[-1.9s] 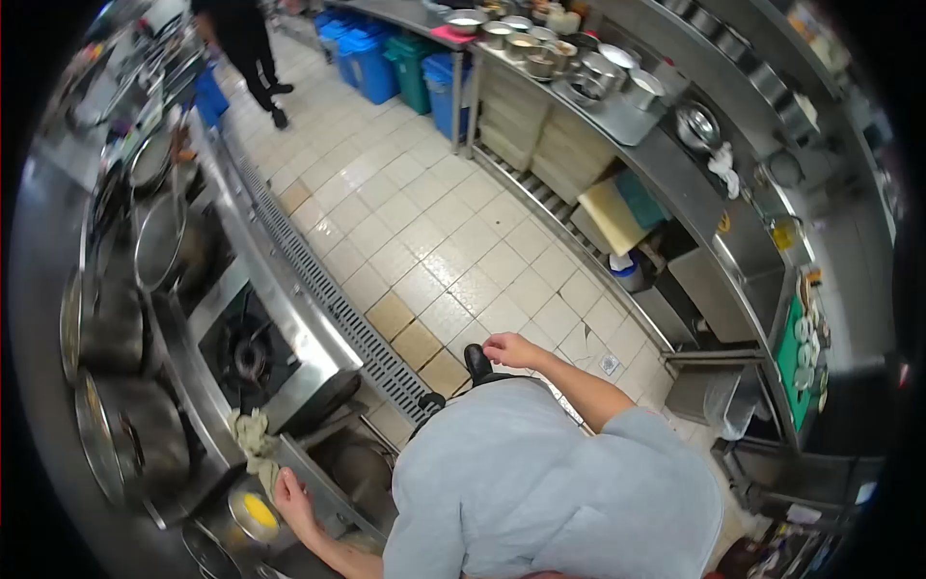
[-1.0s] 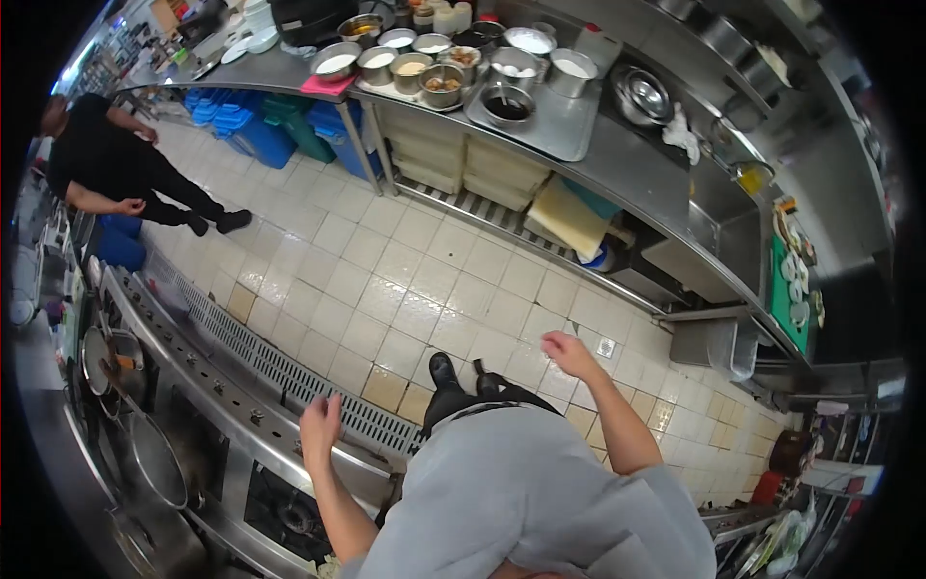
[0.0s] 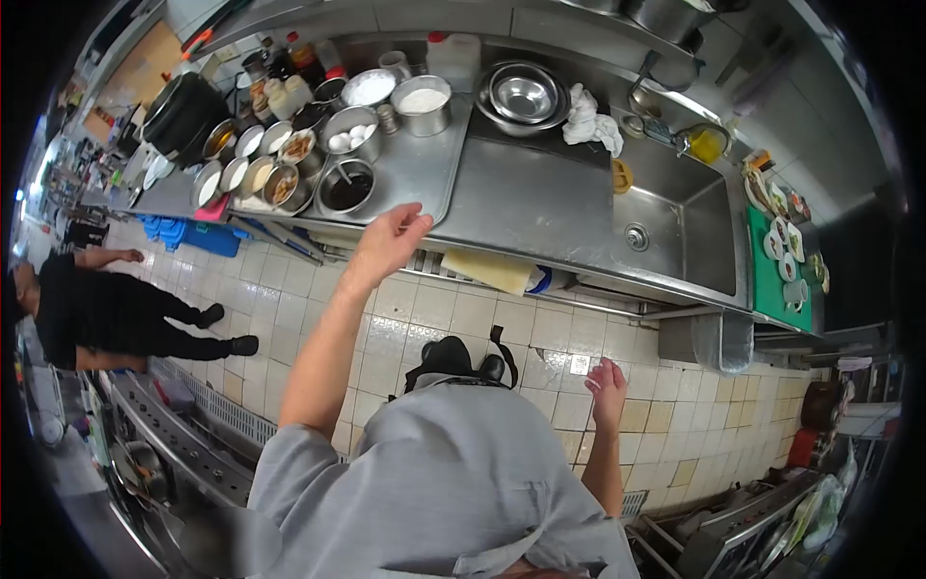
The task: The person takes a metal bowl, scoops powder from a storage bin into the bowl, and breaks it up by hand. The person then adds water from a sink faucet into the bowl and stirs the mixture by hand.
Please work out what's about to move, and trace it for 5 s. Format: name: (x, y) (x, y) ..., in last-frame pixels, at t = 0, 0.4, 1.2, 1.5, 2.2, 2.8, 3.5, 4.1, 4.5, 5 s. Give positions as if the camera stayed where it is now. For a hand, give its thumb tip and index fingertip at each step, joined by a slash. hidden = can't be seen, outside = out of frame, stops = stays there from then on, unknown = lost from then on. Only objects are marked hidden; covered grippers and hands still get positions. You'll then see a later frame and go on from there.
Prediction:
large steel mixing bowl: (521, 103) (521, 103) (521, 103) (521, 103) (504, 112) (517, 124) (705, 221) (728, 197) (669, 199) (695, 220)
left hand: (429, 221)/(417, 211) (473, 101)/(460, 101) (474, 84)/(467, 79) (476, 82)/(470, 82) (486, 56)/(485, 60) (498, 51)/(501, 53) (491, 100)/(479, 99) (497, 175)/(485, 177) (502, 184)/(487, 183) (630, 150)/(623, 148)
right hand: (606, 364)/(600, 361) (568, 243)/(571, 242) (544, 124)/(544, 135) (538, 122)/(534, 129) (534, 110)/(523, 127) (533, 147)/(532, 151) (696, 266)/(703, 271) (750, 234)/(761, 232) (688, 228)/(690, 236) (705, 254)/(701, 255)

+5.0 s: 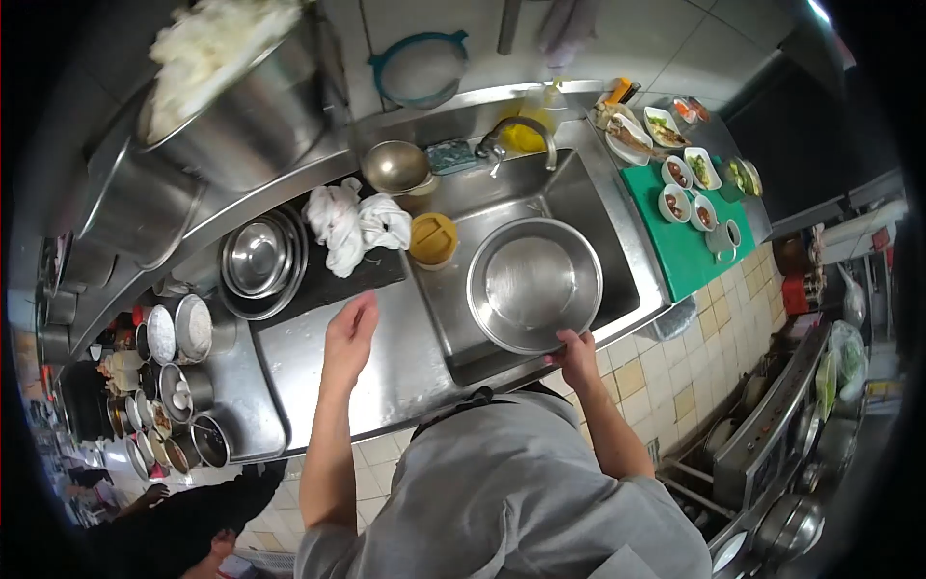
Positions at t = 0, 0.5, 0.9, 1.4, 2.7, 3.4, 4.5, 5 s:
large steel mixing bowl: (534, 285) (567, 249) (564, 237) (557, 228) (523, 313) outside outside outside
curved metal faucet: (521, 133) (505, 144) (515, 141) (515, 141) hidden hidden hidden hidden
left hand: (375, 310)/(373, 296) (518, 183)/(490, 176) (525, 179)/(505, 177) (513, 167)/(500, 163) (462, 364)/(422, 337) outside outside outside
right hand: (562, 329)/(558, 324) (588, 292)/(581, 292) (585, 280)/(577, 279) (579, 272)/(573, 270) (566, 268)/(557, 255) (395, 537)/(389, 524) (211, 543)/(215, 539) (186, 536)/(189, 531)

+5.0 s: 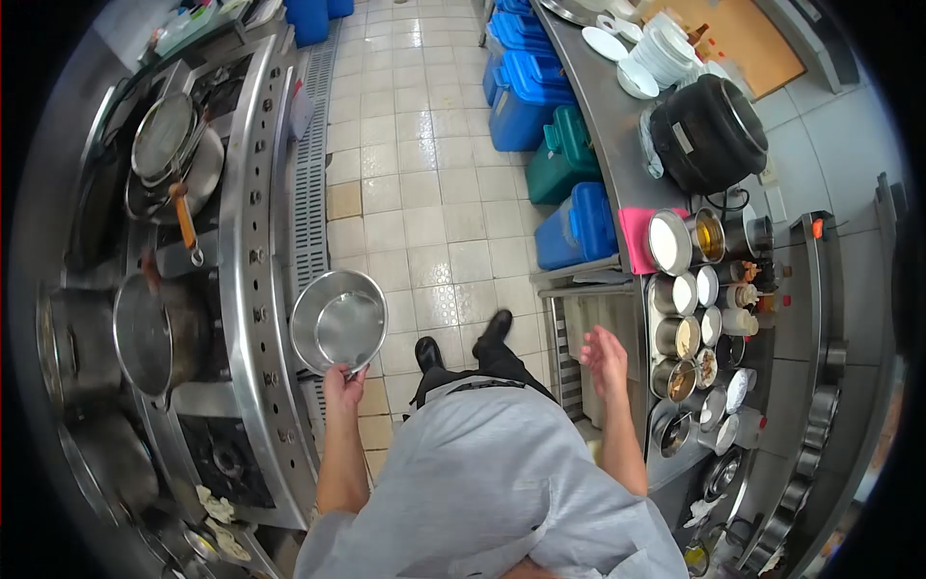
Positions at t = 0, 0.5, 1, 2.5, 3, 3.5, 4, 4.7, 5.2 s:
large steel mixing bowl: (339, 323) (365, 170) (428, 95) (573, 59) (580, 45) stops
small white bowl with brown food: hidden (609, 25) (609, 25) (609, 25) (609, 25) (608, 27) outside outside outside
left hand: (345, 365)/(347, 358) (357, 215)/(357, 210) (399, 104)/(397, 102) (565, 10)/(576, 3) outside (598, 15)/(602, 14) outside outside (595, 29)/(592, 32)
right hand: (604, 332)/(596, 327) (596, 249)/(585, 249) (529, 97)/(524, 104) (581, 60)/(583, 66) (576, 42)/(579, 48) stops

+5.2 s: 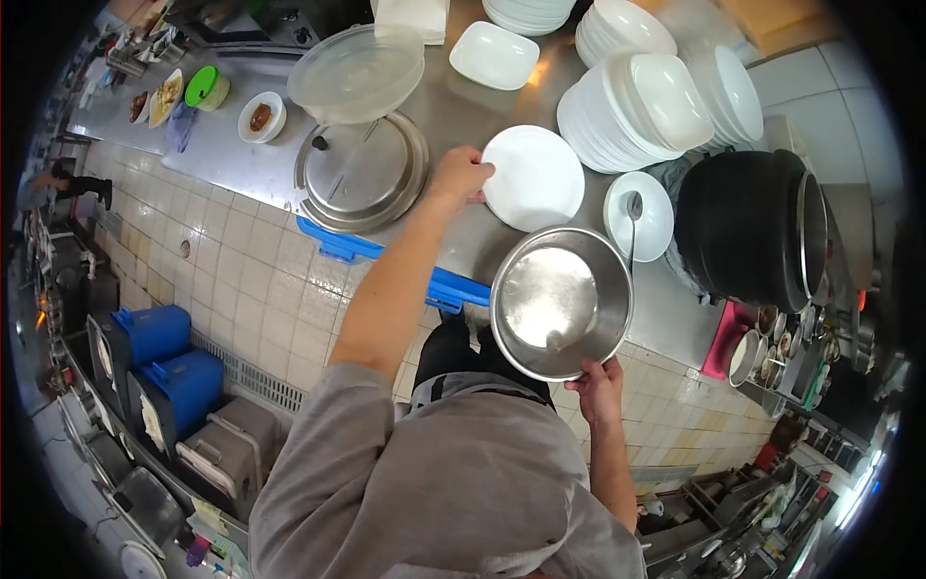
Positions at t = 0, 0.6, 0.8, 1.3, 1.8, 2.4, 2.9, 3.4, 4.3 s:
large steel mixing bowl: (561, 303) (553, 254) (549, 231) (552, 218) stops
round white plate: (532, 177) (491, 122) stops
blue plastic bin lid: (457, 289) (457, 289) (457, 289) (448, 273) (445, 273) hidden hidden hidden hidden
left hand: (494, 169)/(487, 166) (443, 177)/(429, 163) (335, 305)/(334, 284) (409, 282)/(407, 283) (415, 269)/(421, 267) (398, 247)/(400, 233) (403, 245)/(405, 232) (400, 246)/(407, 230) (405, 259)/(410, 252)
right hand: (587, 360)/(587, 347) (585, 316)/(585, 298) (590, 312)/(586, 288) (564, 358)/(560, 348) (498, 356)/(495, 345) (464, 302)/(465, 285) (457, 227)/(463, 225) (468, 232)/(470, 223) (484, 251)/(481, 238)

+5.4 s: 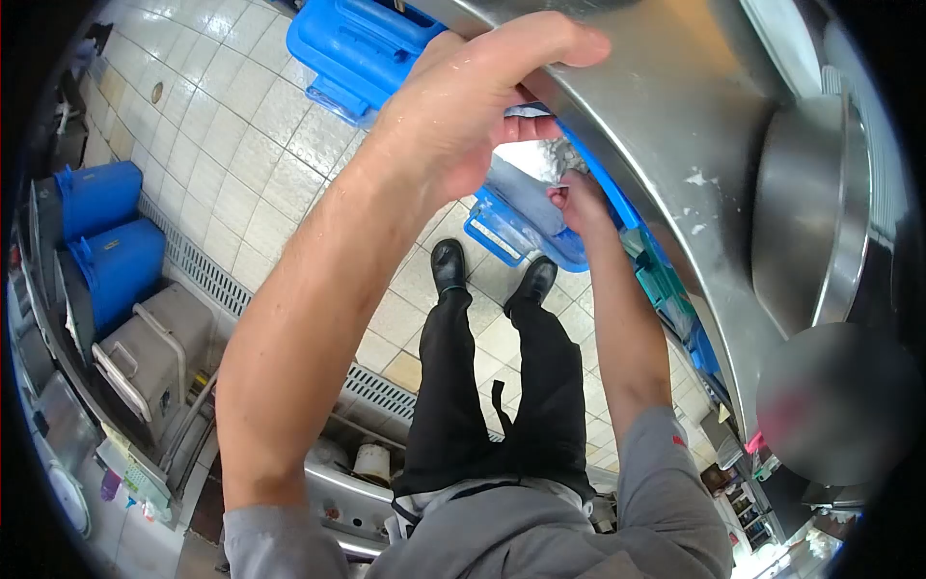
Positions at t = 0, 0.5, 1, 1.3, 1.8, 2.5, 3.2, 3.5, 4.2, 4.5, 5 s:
blue plastic bin lid: (600, 177) (599, 191) (581, 175) (573, 170) (575, 171) (580, 174) (590, 176) (592, 171) (592, 173) (589, 171) (581, 168)
metal scoop: (538, 162) (590, 324) hidden hidden hidden (835, 473) (557, 176) (565, 171) (540, 173) (530, 173) (562, 202)
left hand: (597, 44)/(592, 51) (590, 33)/(582, 47) (602, 31)/(572, 40) (596, 29)/(569, 44) (594, 35)/(559, 39) (582, 30)/(560, 39) (587, 31)/(589, 55) (580, 41)/(581, 62) (574, 55)/(564, 81) (587, 36)/(580, 53) (594, 30)/(579, 45)
right hand: (562, 175)/(558, 169) (595, 304)/(589, 289) (781, 482)/(784, 456) (874, 374)/(877, 341) unknown

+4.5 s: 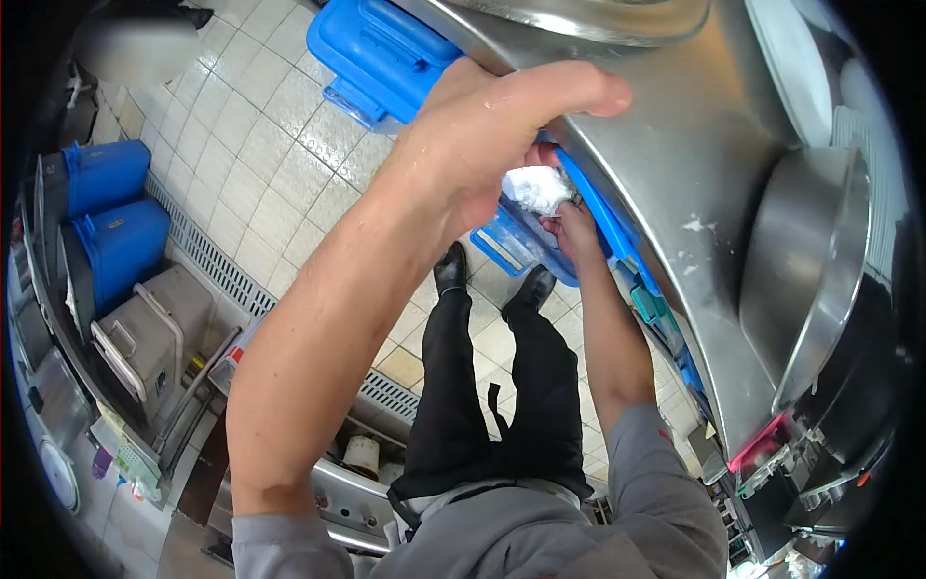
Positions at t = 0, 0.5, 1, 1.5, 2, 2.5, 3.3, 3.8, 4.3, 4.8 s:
large steel mixing bowl: (805, 275) (805, 275) (805, 275) (805, 275) (805, 275) (805, 275) (805, 275) (805, 275) (805, 275) (788, 305)
blue plastic bin lid: (596, 206) (589, 202) (560, 186) (573, 195) (579, 198) (580, 196) (598, 238) (574, 265) stops
metal scoop: (538, 190) (563, 218) (593, 451) (831, 427) (859, 319) hidden (589, 271) hidden hidden hidden
left hand: (612, 92)/(602, 99) (620, 90)/(602, 93) (596, 76)/(562, 64) (617, 84)/(576, 69) (625, 87)/(577, 67) (631, 87)/(585, 71) (597, 209)/(581, 163) (589, 275)/(596, 227) (818, 410)/(794, 288) (768, 399)/(762, 275)
right hand: (558, 208)/(553, 194) (593, 257)/(589, 252) (637, 480)/(628, 441) (809, 482)/(817, 445) (862, 372)/(873, 337) (862, 456)/(877, 428) (599, 354)/(608, 318) (610, 434)/(619, 417) (615, 491)/(620, 474) (609, 531)/(609, 518)

